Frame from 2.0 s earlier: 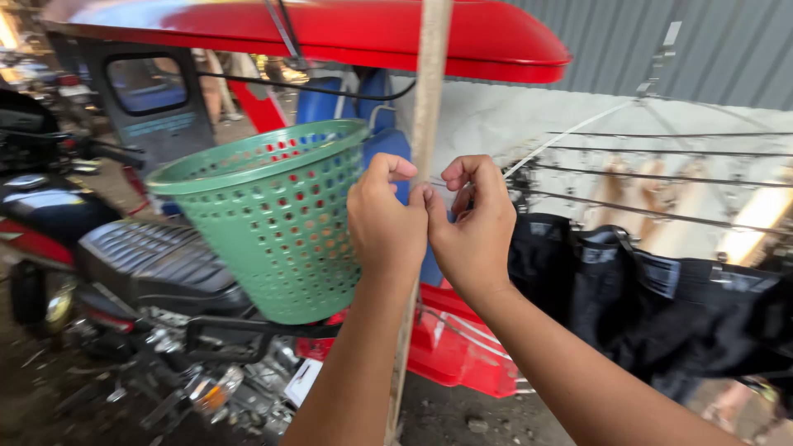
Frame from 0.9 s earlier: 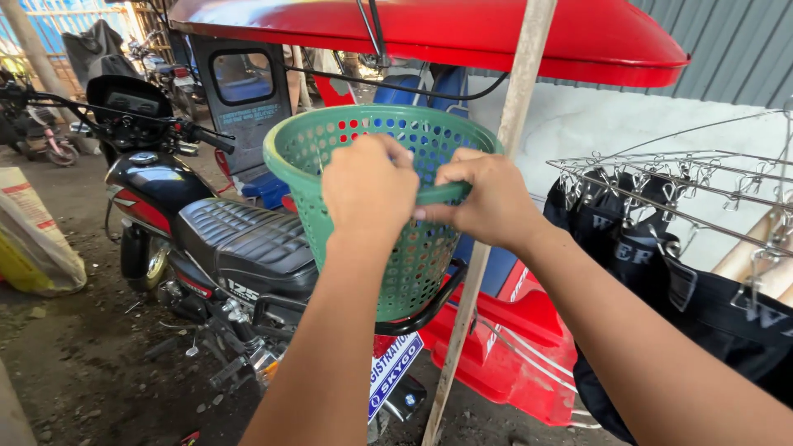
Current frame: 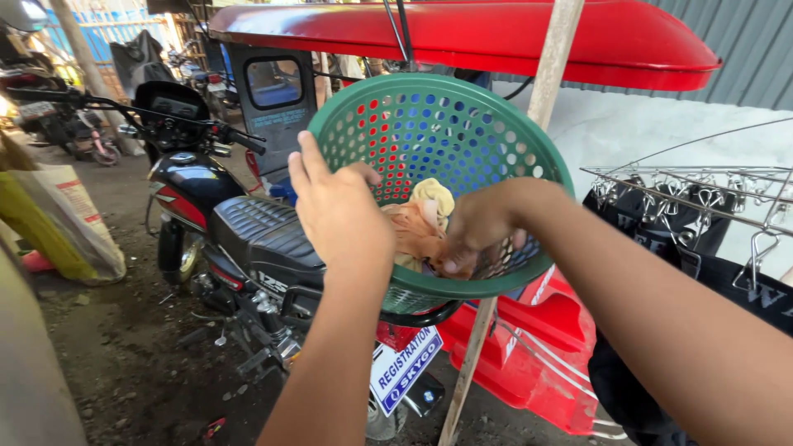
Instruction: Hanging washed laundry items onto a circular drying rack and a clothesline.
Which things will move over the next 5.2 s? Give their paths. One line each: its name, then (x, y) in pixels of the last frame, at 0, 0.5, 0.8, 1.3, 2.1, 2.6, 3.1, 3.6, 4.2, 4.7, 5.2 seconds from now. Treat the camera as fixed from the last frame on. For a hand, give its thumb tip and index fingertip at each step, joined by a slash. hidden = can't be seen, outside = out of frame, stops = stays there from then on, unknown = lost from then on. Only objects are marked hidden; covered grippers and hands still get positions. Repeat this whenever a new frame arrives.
green perforated laundry basket: (434, 196) (433, 198) (437, 199) (424, 199) (404, 210) (394, 213) (403, 211) stops
peach underwear: (415, 235) (416, 236) (421, 237) (422, 228) (421, 147) (430, 105) (448, 53) (459, 95) (572, 176) (550, 211) (543, 226)
left hand: (367, 205)/(374, 183) (383, 211)/(377, 184) (377, 211)/(377, 186) (348, 166)/(350, 155) (353, 158)/(313, 140) (328, 140)/(331, 144) (393, 143)/(358, 119) (406, 74)/(432, 58) (590, 198)/(577, 146) (555, 156)/(550, 158) (488, 155)/(511, 180)
right hand: (448, 274)/(449, 268) (439, 274)/(439, 264) (446, 267)/(443, 271) (437, 265)/(422, 257) (437, 131)/(430, 125) (459, 73)/(450, 47) (509, 17)/outside (545, 92)/(498, 95) (582, 157)/(541, 157) (549, 202)/(523, 196) (582, 208)/(562, 202)

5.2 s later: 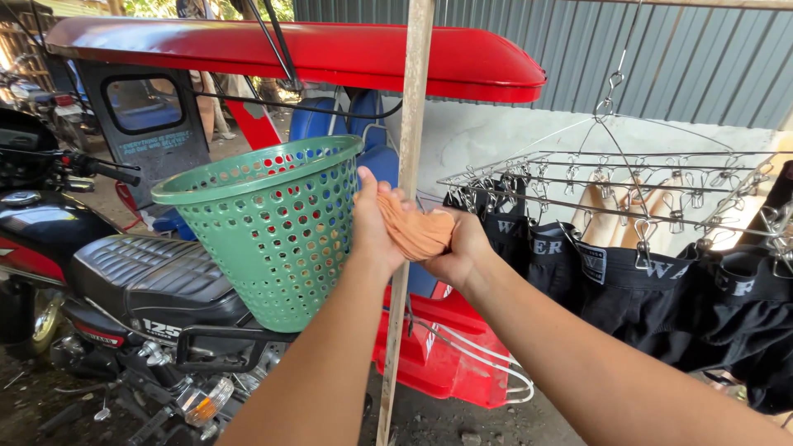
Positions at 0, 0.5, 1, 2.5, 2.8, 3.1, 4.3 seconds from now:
peach underwear: (415, 228) (414, 228) (411, 196) (414, 216) (420, 221) (418, 229) (419, 205)
left hand: (359, 169)/(383, 190) (425, 169)/(425, 189) (415, 177)/(412, 202) (420, 128)/(409, 162) (435, 142)/(428, 170) (421, 169)/(418, 185) (404, 198)/(431, 211)
right hand: (446, 209)/(430, 205) (398, 253)/(394, 258) (397, 256)/(415, 251) (398, 228)/(402, 240) (386, 236)/(394, 244) (390, 237)/(416, 243) (452, 202)/(414, 210)

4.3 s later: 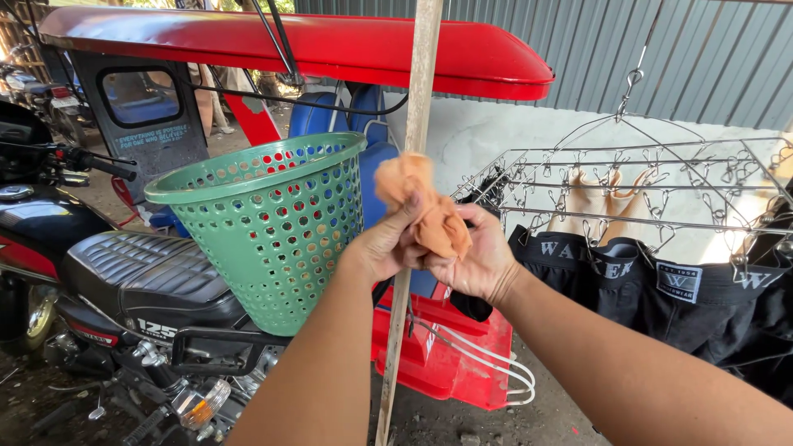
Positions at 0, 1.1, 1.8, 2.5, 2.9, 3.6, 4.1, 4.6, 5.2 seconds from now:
peach underwear: (424, 208) (416, 182) (409, 194) (421, 186) (426, 193) (426, 188) (413, 182) (402, 181) (382, 188)
left hand: (408, 201)/(435, 213) (429, 193)/(410, 171) (416, 161)/(421, 148) (438, 166)/(459, 160) (445, 179)/(460, 172) (456, 200)/(453, 194) (436, 202)/(432, 192) (419, 197)/(418, 194) (407, 181)/(393, 172)
right hand: (458, 205)/(419, 213) (401, 243)/(415, 237) (418, 222)/(429, 275) (433, 193)/(412, 247) (451, 188)/(411, 244) (404, 247)/(414, 256) (381, 249)/(390, 265) (393, 250)/(407, 246) (406, 213)/(384, 183)

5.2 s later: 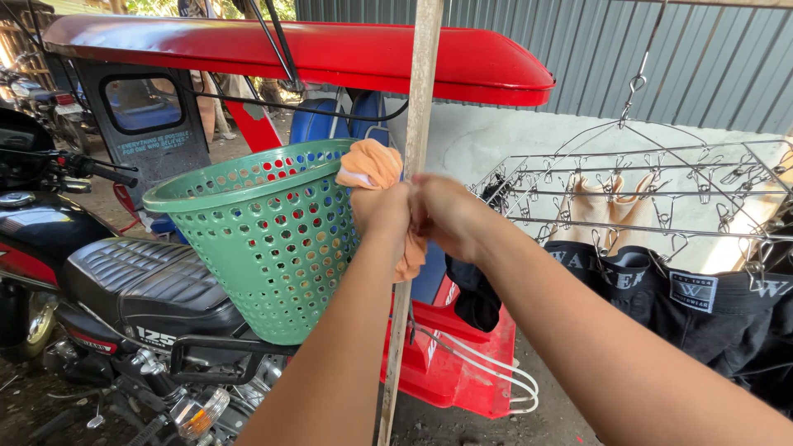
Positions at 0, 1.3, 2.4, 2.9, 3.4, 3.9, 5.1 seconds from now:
peach underwear: (387, 192) (446, 172) (390, 181) (381, 173) (388, 199) (390, 201) (422, 195)
left hand: (412, 185)/(397, 176) (456, 204)/(440, 195) (414, 151)/(420, 153) (400, 167)/(396, 169) (401, 200)/(398, 199) (400, 163)/(407, 196) (395, 108)/(415, 144)
right hand: (411, 217)/(388, 187) (500, 115)/(490, 127) (394, 227)/(384, 238) (377, 251)/(396, 246) (403, 260)/(416, 247) (401, 271)/(418, 260) (402, 226)/(414, 212)

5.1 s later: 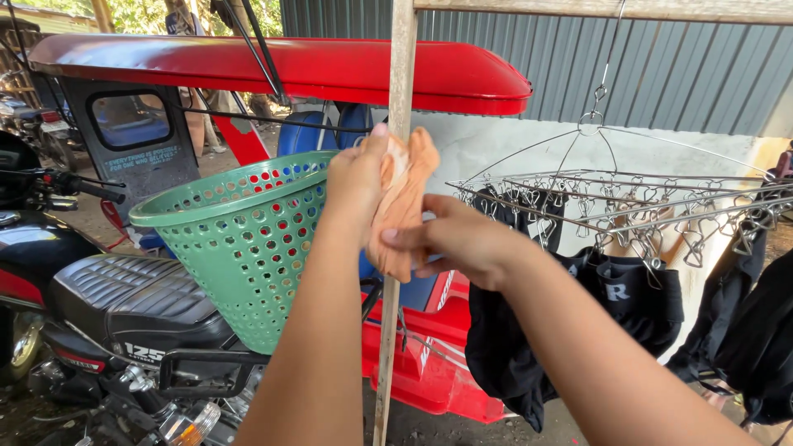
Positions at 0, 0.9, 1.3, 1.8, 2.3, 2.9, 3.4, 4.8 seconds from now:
peach underwear: (403, 201) (661, 162) (736, 193) (710, 247) (737, 236) (733, 306) (703, 321) (736, 277)
left hand: (373, 118)/(395, 153) (600, 79)/(603, 109) (680, 64)/(688, 82) (720, 69)/(747, 88) (786, 66)/(774, 92) (779, 206)/(769, 198) (677, 269)/(634, 242) (777, 153)/(749, 192)
right hand: (384, 232)/(396, 218) (755, 98)/(714, 100) outside/(788, 133) outside/(790, 142) (786, 193)/(743, 182) outside outside/(792, 172) outside

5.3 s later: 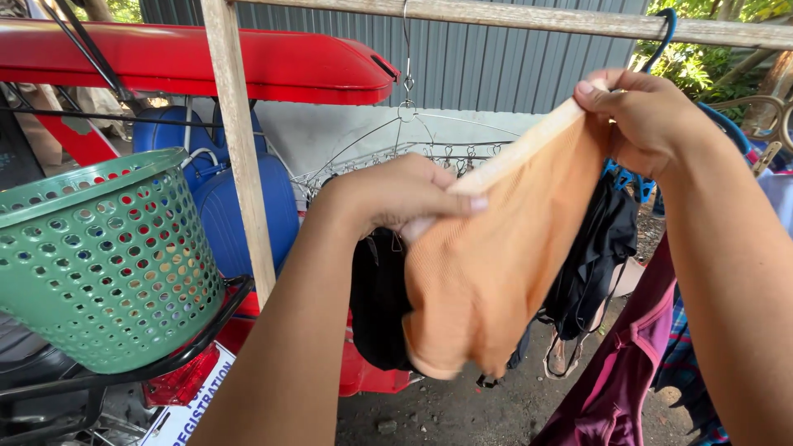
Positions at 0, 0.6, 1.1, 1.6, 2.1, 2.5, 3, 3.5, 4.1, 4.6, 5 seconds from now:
peach underwear: (502, 242) (484, 259) (499, 265) (504, 218) (461, 220) (412, 309) (434, 329) (462, 337) (453, 333) (452, 340) (440, 341)
metal wire clip hanger: (406, 171) (406, 171) (406, 171) (406, 171) (406, 171) (406, 171) (406, 171) (385, 175) (391, 176) (387, 176) (397, 178)
left hand: (481, 198)/(470, 215) (494, 141)/(501, 136) (506, 189)/(512, 186) (403, 239)/(353, 217) (334, 137)/(325, 126) (417, 172)/(402, 201) (484, 252)/(468, 239) (498, 237)/(478, 234) (479, 237)/(482, 242) (485, 235)/(482, 239) (479, 241)/(471, 246)
right hand: (584, 83)/(578, 85) (544, 173)/(508, 169) (576, 78)/(548, 76) (678, 42)/(679, 27) (648, 42)/(652, 28) (549, 188)/(537, 179) (501, 227)/(505, 206) (488, 209)/(515, 200) (500, 198)/(498, 196) (492, 182)/(490, 195) (501, 197)/(498, 206)

